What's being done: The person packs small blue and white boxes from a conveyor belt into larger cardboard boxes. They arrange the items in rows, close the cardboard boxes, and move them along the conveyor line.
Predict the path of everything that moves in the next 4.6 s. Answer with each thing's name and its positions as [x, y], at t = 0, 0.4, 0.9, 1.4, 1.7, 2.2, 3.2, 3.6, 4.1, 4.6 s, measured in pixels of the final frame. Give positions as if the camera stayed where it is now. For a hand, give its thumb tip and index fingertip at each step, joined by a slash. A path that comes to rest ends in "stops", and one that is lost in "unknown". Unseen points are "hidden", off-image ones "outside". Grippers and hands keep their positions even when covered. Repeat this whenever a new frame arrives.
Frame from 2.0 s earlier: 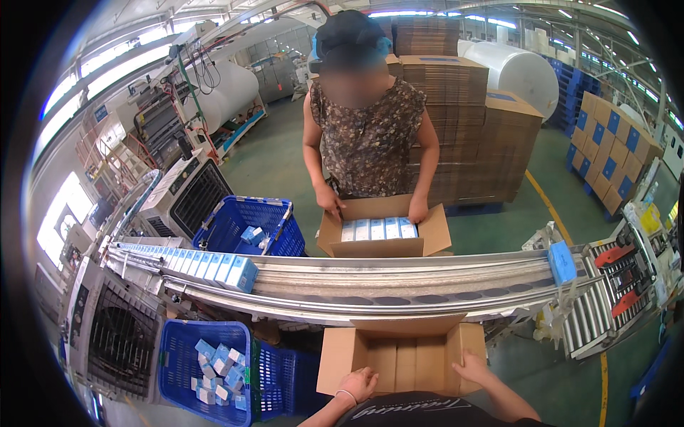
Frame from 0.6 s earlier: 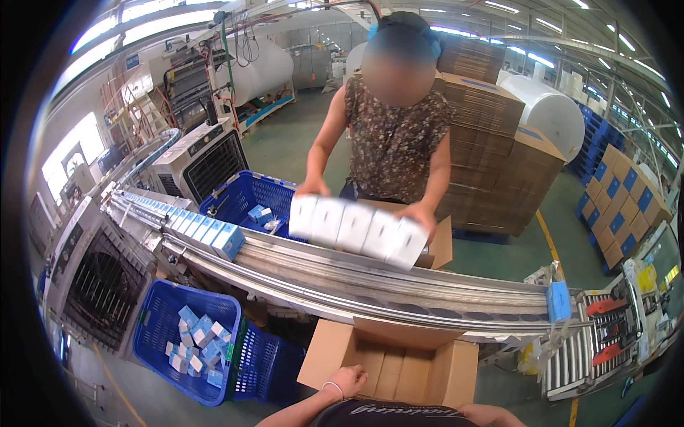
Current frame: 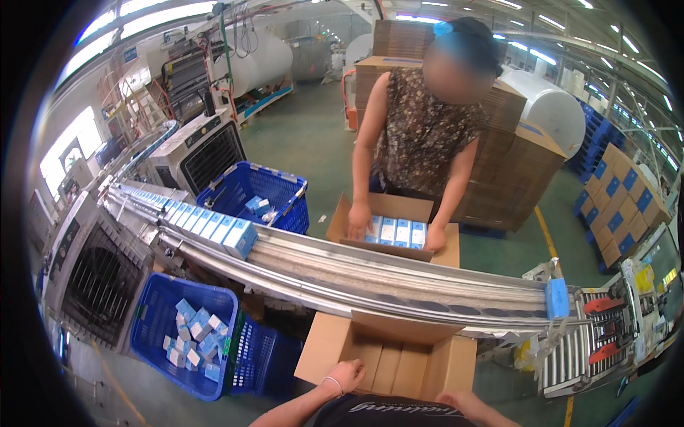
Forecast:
row of five blue and white boxes: [219, 227] [219, 227] [219, 227] [219, 227] [219, 227] [219, 227] [321, 263] [388, 271] [392, 376] [383, 378]
left hand: [366, 370]/[360, 368] [368, 372]/[362, 370] [359, 401]/[368, 373] outside outside outside [293, 250]/[274, 247] [359, 268]/[335, 263] [364, 380]/[345, 367] [372, 387]/[363, 386]
right hand: [440, 404]/[436, 400] [433, 381]/[459, 361] [440, 383]/[463, 360] [436, 383]/[458, 362] [436, 382]/[456, 361] [435, 381]/[455, 362] [425, 302]/[429, 300] [418, 281]/[438, 275] [419, 394]/[439, 384] [399, 407]/[404, 391]

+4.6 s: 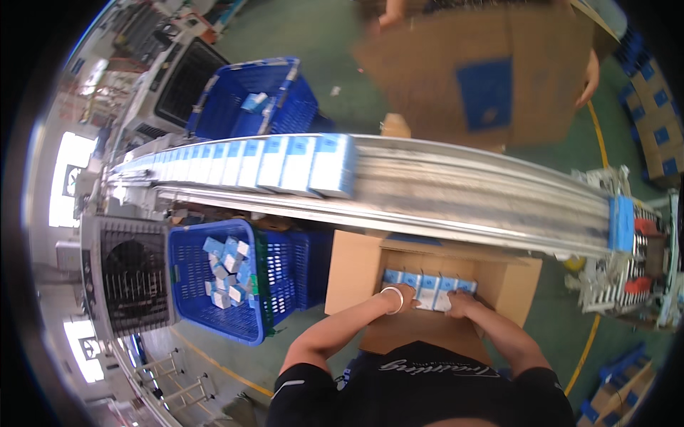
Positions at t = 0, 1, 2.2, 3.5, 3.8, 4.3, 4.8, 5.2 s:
row of five blue and white boxes: [289, 163] [403, 159] [432, 259] [433, 260] [433, 260] [433, 260] [433, 260] hidden
row of five blue and white boxes: [201, 164] [201, 164] [201, 164] [427, 299] stops
row of five blue and white boxes: hidden [170, 177] [170, 177] [170, 177] [170, 177] [272, 168] [418, 184] [441, 271]
left hand: [417, 302]/[407, 298] [368, 168]/[331, 158] [417, 271]/[410, 265] [369, 316]/[375, 304] [395, 283]/[390, 280] [246, 163]/[222, 171] [369, 184]/[335, 168] [405, 270]/[380, 249]
right hand: [446, 316]/[451, 294] [455, 185]/[477, 163] [434, 272]/[434, 252] [464, 325]/[478, 302] [463, 309]/[469, 299] [449, 208]/[458, 199] [465, 190]/[489, 168] [464, 287]/[496, 265]

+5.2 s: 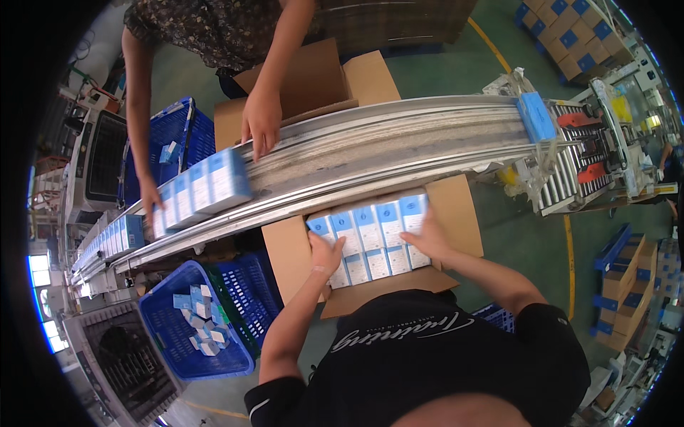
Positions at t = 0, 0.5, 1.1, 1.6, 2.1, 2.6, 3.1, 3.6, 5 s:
row of five blue and white boxes: [118, 235] [118, 235] [118, 235] [118, 235] [149, 213] [293, 151] [381, 269] stops
row of five blue and white boxes: hidden hidden [124, 228] [124, 228] [124, 228] [124, 228] [124, 228] [124, 228] [293, 152]
left hand: [344, 240]/[314, 230] [357, 260]/[348, 233] [324, 251]/[312, 246] [135, 229]/[128, 241] [149, 216]/[141, 226] [277, 174]/[241, 165] [302, 281]/[299, 275] [365, 264]/[356, 240] [263, 162]/[238, 166]
right hand: [402, 233]/[425, 203] [404, 242]/[401, 214] [326, 175]/[332, 170] [329, 173]/[337, 168] [335, 174]/[339, 173] [361, 147]/[387, 113] [437, 267]/[443, 239] [428, 275]/[442, 267] [340, 137]/[360, 125]

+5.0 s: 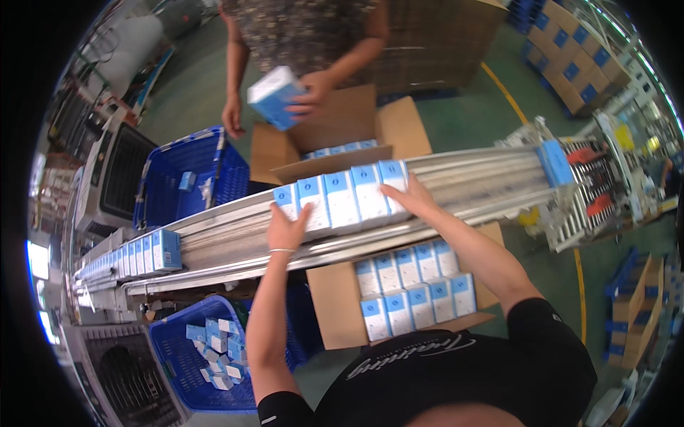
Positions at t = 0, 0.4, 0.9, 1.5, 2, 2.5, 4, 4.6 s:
brown cardboard carton: [411, 290] [411, 290] [411, 290] [408, 291] [407, 286] [440, 284] [582, 172] [588, 173]
row of five blue and white boxes: [340, 199] [431, 254] [424, 269] [424, 269] hidden hidden hidden hidden
left hand: [310, 207]/[280, 208] [380, 293]/[339, 278] [339, 277]/[322, 276] [391, 297]/[401, 277] [364, 286]/[369, 283] [365, 272]/[379, 268] [576, 173]/[569, 170] [530, 304]/[523, 310]
right hand: [388, 186]/[401, 174] [474, 274]/[502, 230] [466, 263]/[480, 242] [427, 310]/[428, 275] [448, 270]/[462, 255] [499, 262]/[494, 267] [589, 170]/[593, 165] [568, 199]/[567, 196]

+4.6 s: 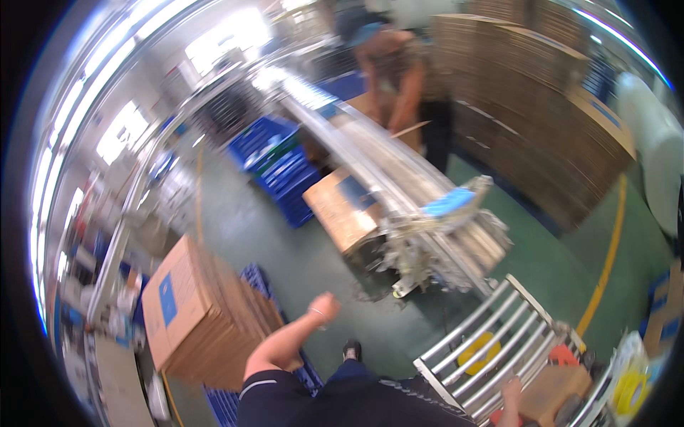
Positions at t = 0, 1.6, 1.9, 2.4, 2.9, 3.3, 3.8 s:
brown cardboard carton: hidden [298, 129] [310, 135] [309, 151] [312, 158] [314, 156] [311, 168]
left hand: [338, 305]/[332, 302] [255, 140]/[248, 136] [310, 141]/[313, 124] [285, 157]/[286, 155] [326, 139]/[332, 123] [319, 133]/[327, 139] [300, 141]/[301, 144]
right hand: [503, 380]/[508, 381] [321, 128]/[328, 121] [312, 144]/[328, 132] [334, 159]/[332, 171] [307, 168]/[325, 170] [321, 168]/[338, 156] [323, 192]/[335, 201]

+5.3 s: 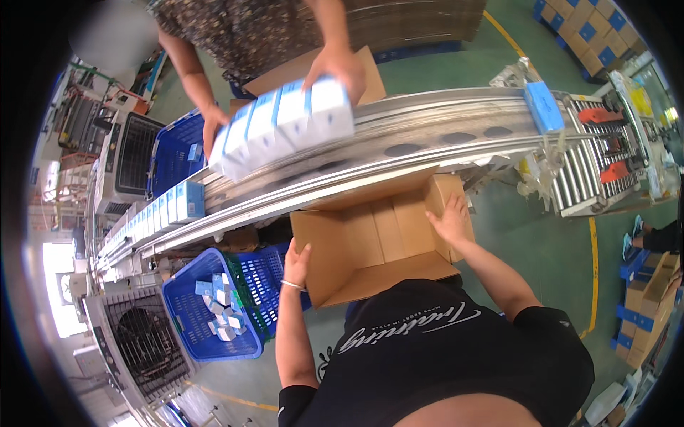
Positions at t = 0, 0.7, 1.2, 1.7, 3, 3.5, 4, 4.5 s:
row of five blue and white boxes: hidden hidden hidden [175, 203] [175, 203] [175, 203] [175, 203] [211, 185]
left hand: [309, 243]/[308, 234] [335, 231]/[323, 225] [330, 230]/[318, 225] [330, 230]/[316, 226] [322, 236]/[313, 230] [323, 236]/[313, 229] [227, 207]/[224, 211] [206, 195]/[195, 204]

